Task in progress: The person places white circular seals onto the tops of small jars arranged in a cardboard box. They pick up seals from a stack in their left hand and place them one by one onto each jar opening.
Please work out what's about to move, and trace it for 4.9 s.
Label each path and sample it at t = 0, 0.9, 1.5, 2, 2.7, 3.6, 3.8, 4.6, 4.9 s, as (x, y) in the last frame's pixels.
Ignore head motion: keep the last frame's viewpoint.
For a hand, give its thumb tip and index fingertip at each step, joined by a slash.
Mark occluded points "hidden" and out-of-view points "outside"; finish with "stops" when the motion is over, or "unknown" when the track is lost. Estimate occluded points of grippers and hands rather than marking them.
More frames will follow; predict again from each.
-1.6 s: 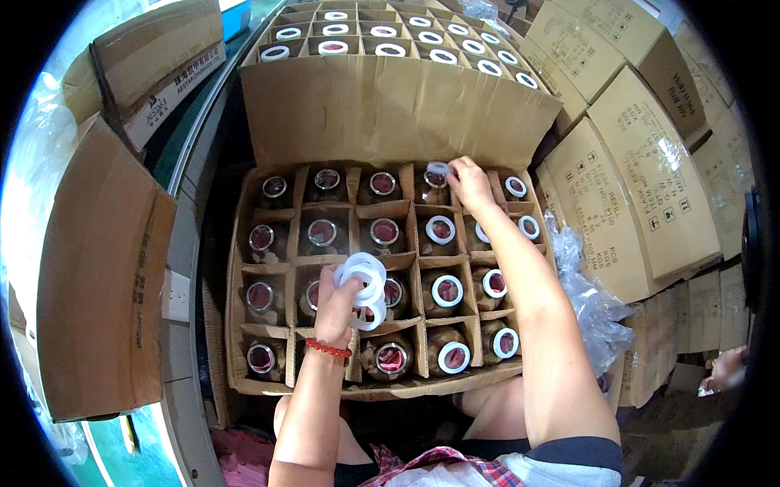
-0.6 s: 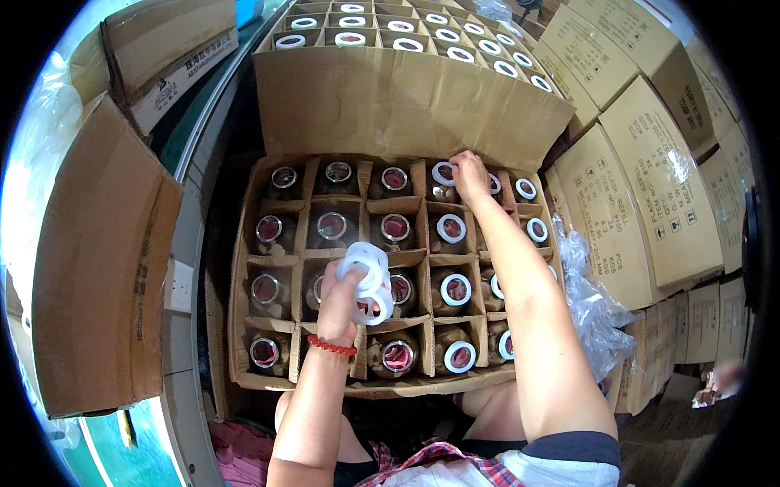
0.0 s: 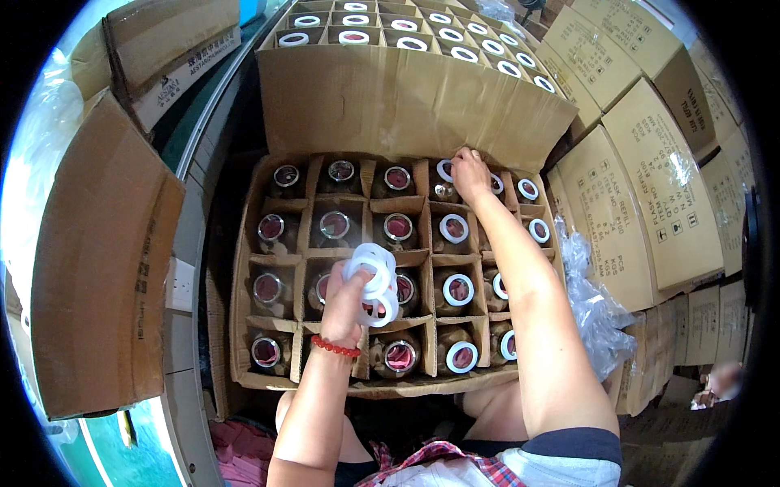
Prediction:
bunch of white ring seals: (372, 281) (370, 279) (371, 282) (370, 279) (372, 278) (363, 274) (363, 276) (352, 275) (344, 273)
white ring seal: hidden hidden hidden hidden hidden (404, 145) (395, 169) (392, 179) (392, 179)
left hand: (365, 271)/(367, 261) (363, 269)/(361, 258) (362, 271)/(363, 259) (361, 271)/(360, 257) (368, 265)/(368, 248) (351, 258)/(358, 245) (351, 260)/(360, 248) (341, 260)/(347, 250) (312, 246)/(329, 237)
right hand: (456, 168)/(455, 162) (465, 165)/(460, 152) (459, 170)/(458, 163) (449, 178)/(441, 163) (394, 261)/(374, 246) (410, 147)/(412, 142) (401, 172)/(402, 164) (383, 227)/(363, 212) (365, 252)/(348, 245)

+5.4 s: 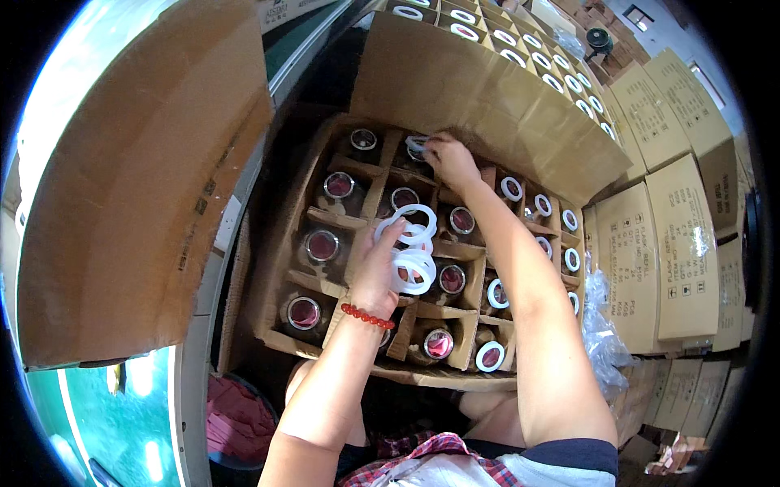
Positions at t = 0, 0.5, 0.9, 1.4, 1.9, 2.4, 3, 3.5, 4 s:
bunch of white ring seals: (411, 250) (415, 251) (389, 248) (396, 247) (404, 248) (408, 246) (409, 249) (406, 248) (403, 245)
white ring seal: hidden hidden (380, 227) (362, 121) (354, 138) stops
left hand: (400, 223)/(404, 218) (403, 222)/(412, 222) (370, 212)/(385, 216) (367, 226)/(385, 222) (373, 231)/(388, 223) (390, 223)/(392, 220) (392, 225)/(396, 224) (386, 225)/(395, 225) (388, 232)/(388, 224)
right hand: (424, 153)/(425, 146) (430, 171)/(417, 160) (415, 225)/(402, 210) (376, 135)/(376, 127) (377, 159)/(363, 144) (437, 165)/(425, 154) (444, 179)/(424, 150) (382, 153)/(370, 134) (386, 159)/(365, 142)

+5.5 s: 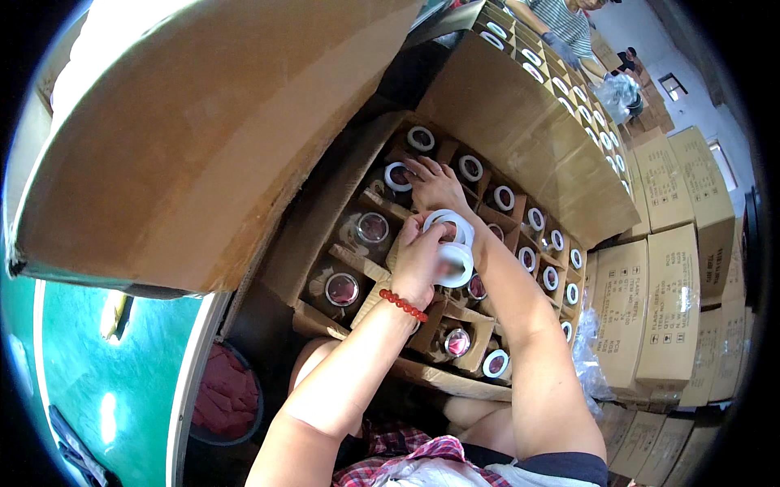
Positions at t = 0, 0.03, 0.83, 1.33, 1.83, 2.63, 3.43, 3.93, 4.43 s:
bunch of white ring seals: (450, 247) (449, 248) (442, 248) (426, 232) (421, 230) (425, 232) (443, 268) (439, 259) (443, 259)
white ring seal: hidden hidden (448, 222) (468, 180) (456, 205) (451, 202) (457, 204) stops
white ring seal: hidden hidden hidden hidden hidden hidden (454, 242) (490, 232) (487, 234)
left hand: (445, 224)/(440, 214) (445, 224)/(438, 214) (437, 222)/(449, 223) (409, 202)/(419, 204) (407, 198)/(417, 202) (410, 198)/(418, 204) (450, 229)/(450, 239) (442, 215)/(439, 218) (444, 216)/(441, 218)
right hand: (417, 189)/(411, 174) (418, 188)/(411, 174) (472, 229)/(464, 208) (473, 196)/(471, 182) (467, 223)/(464, 209) (461, 212)/(455, 190) (472, 258)/(468, 240) (489, 249)/(490, 236) (492, 248)/(491, 226)

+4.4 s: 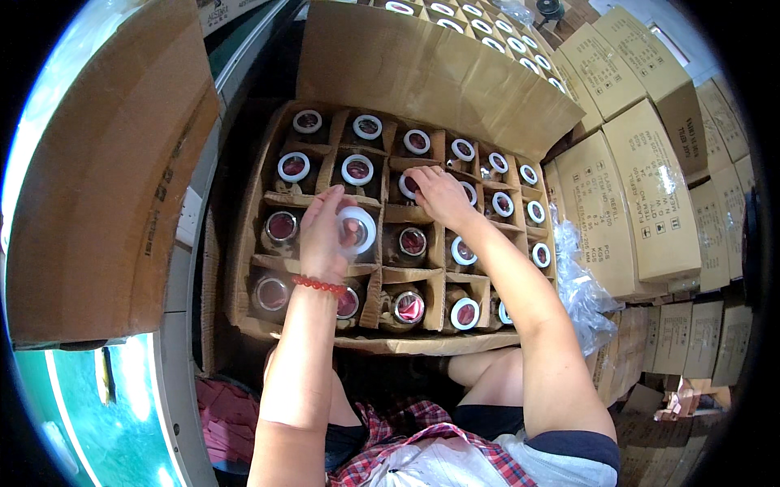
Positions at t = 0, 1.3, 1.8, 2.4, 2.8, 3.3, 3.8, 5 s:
bunch of white ring seals: (355, 230) (369, 213) (385, 227) hidden hidden hidden hidden hidden
white ring seal: hidden hidden hidden (404, 300) (404, 303) (406, 302) (407, 303) (411, 327)
white ring seal: hidden hidden hidden (317, 324) (338, 369) (336, 350) (345, 351) (346, 331)
left hand: (338, 188)/(338, 191) (369, 210)/(372, 213) (378, 222)/(380, 230) (312, 278)/(317, 275) (334, 327)/(330, 312) (321, 315)/(323, 295) (338, 312)/(337, 293) (316, 281)/(319, 262)
right hand: (421, 196)/(411, 176) (423, 251)/(420, 241) (422, 263)/(421, 226) (418, 315)/(413, 308) (417, 321)/(408, 311) (422, 322)/(407, 308) (420, 318)/(410, 316) (359, 345)/(357, 332)

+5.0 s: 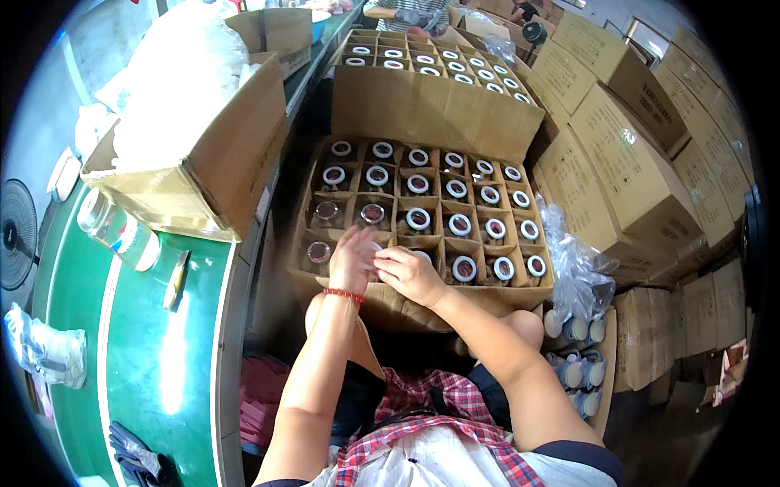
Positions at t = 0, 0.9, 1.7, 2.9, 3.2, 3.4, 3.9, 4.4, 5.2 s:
white ring seal: (370, 253) (378, 214) (370, 217) (379, 211) (379, 211) (379, 211) (379, 211) (379, 211) hidden
bunch of white ring seals: hidden hidden hidden hidden (211, 160) (305, 228) (317, 274) (338, 284) (280, 303)
white ring seal: hidden hidden hidden hidden hidden (323, 196) (358, 214) (343, 246) (339, 202)
left hand: (353, 232)/(355, 225) (271, 485)/(312, 472) (152, 127)/(142, 110) (122, 116)/(127, 108) (197, 133)/(204, 124) (310, 222)/(313, 201) (319, 267)/(323, 259) (336, 261)/(344, 249) (274, 286)/(280, 288)
right hand: (381, 271)/(379, 261) (388, 211)/(389, 205) (384, 225)/(375, 216) (553, 478)/outside (383, 201)/(386, 147) (352, 201)/(349, 190) (368, 214)/(364, 217) (354, 263)/(350, 252) (343, 214)/(342, 209)

